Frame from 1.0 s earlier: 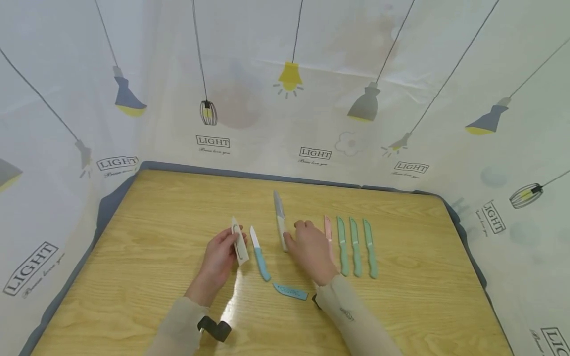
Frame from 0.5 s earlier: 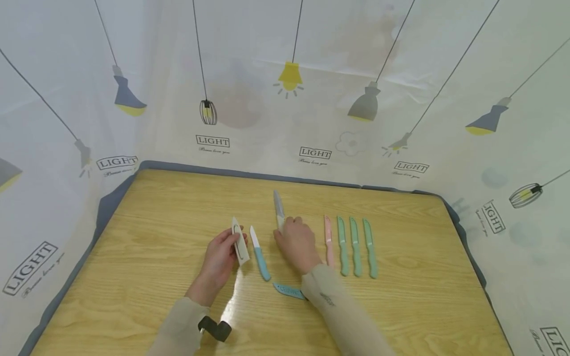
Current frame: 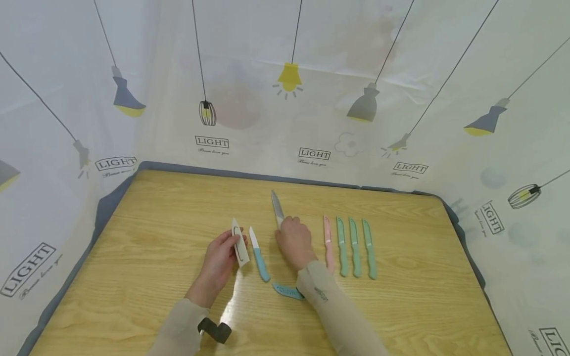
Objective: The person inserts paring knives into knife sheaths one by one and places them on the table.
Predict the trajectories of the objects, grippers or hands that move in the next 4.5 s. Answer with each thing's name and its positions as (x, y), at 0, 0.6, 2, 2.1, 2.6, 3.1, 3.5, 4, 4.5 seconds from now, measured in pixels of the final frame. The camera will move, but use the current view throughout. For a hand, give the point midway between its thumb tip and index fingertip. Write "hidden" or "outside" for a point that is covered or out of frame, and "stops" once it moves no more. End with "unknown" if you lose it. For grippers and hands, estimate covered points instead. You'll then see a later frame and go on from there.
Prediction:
cream-handled knife with steel blade: (281, 220) (284, 225) (311, 255) (310, 257) (308, 272) (304, 278) (303, 278) (300, 279) (298, 278)
cream knife sheath: (240, 242) (244, 243) (262, 231) (262, 228) (263, 225) (261, 223) (263, 224) (269, 227) (273, 231)
left hand: (243, 230) (246, 228) (264, 218) (264, 215) (264, 212) (262, 211) (262, 212) (271, 217) (275, 221)
right hand: (284, 227) (288, 236) (309, 259) (308, 260) (307, 274) (302, 279) (301, 280) (299, 278) (296, 275)

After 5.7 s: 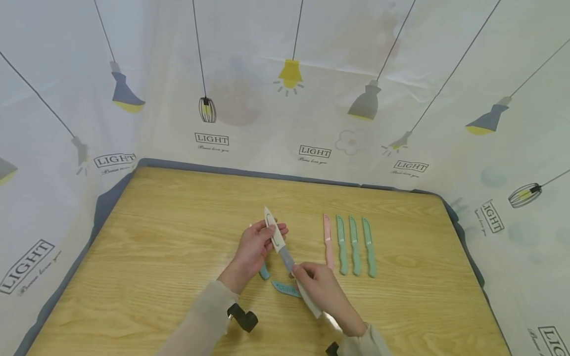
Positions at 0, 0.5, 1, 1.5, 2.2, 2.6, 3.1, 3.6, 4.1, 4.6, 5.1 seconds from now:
cream-handled knife with steel blade: (294, 270) (293, 268) (291, 266) (291, 263) (290, 262) (290, 261) (290, 260) (292, 260) (302, 260) (346, 248) (379, 249)
cream knife sheath: (274, 230) (276, 231) (276, 232) (278, 232) (279, 234) (280, 236) (281, 237) (283, 239) (292, 238) (339, 225) (375, 229)
left hand: (277, 220) (278, 221) (279, 223) (280, 223) (283, 226) (284, 228) (287, 230) (286, 231) (287, 230) (268, 227) (251, 226)
right hand: (292, 267) (290, 266) (290, 264) (290, 261) (288, 259) (288, 259) (289, 256) (291, 259) (302, 261) (344, 248) (376, 249)

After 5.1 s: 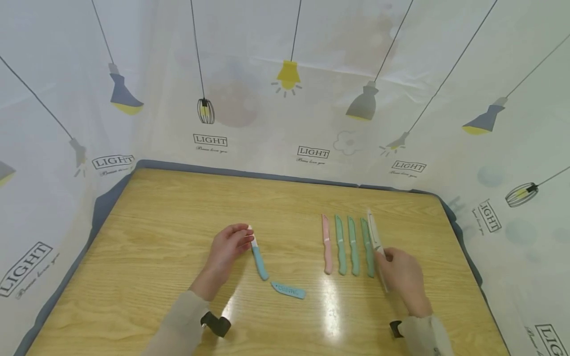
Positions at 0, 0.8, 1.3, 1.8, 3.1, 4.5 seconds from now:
blue knife sheath: (289, 291) (289, 291) (289, 291) (289, 291) (290, 288) (258, 238)
left hand: (250, 226) (248, 228) (251, 229) (276, 240) (292, 283) (261, 235)
right hand: (375, 249) (385, 252) (384, 252) (387, 246) (370, 241) (350, 246)

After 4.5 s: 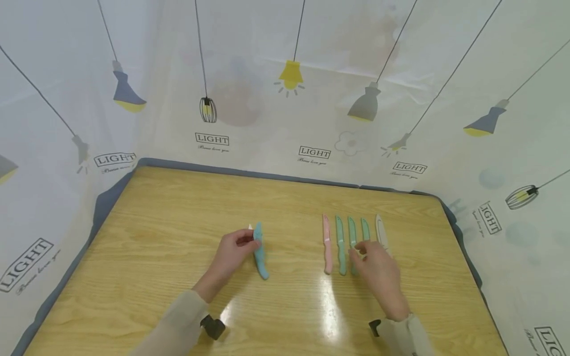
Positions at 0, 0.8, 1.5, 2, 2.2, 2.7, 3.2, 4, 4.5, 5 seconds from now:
blue-handled knife with white blade: (258, 254) (258, 254) (258, 254) (259, 251) (264, 255) (279, 257) (291, 260) (290, 272) stops
blue knife sheath: (258, 237) (232, 235) (227, 233) (227, 233) (229, 233) (235, 232) (249, 233) (261, 232) (263, 231) (267, 232)
left hand: (262, 235) (242, 226) (233, 223) (233, 223) (235, 223) (242, 223) (256, 224) (267, 223) stops
right hand: (350, 246) (305, 252) (269, 252) (264, 253) (269, 257) (279, 257) (289, 258) (287, 268) stops

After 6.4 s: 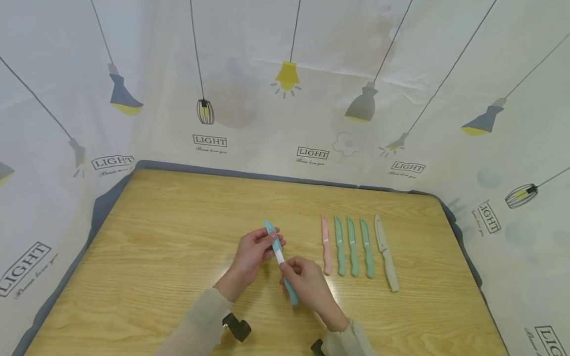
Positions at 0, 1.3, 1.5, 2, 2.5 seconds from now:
blue-handled knife with white blade: (284, 268) (284, 264) (284, 264) (285, 265) (304, 255)
blue knife sheath: (273, 236) (278, 241) (278, 242) (279, 243) (297, 231)
right hand: (281, 262) (282, 258) (282, 258) (287, 262) (304, 255)

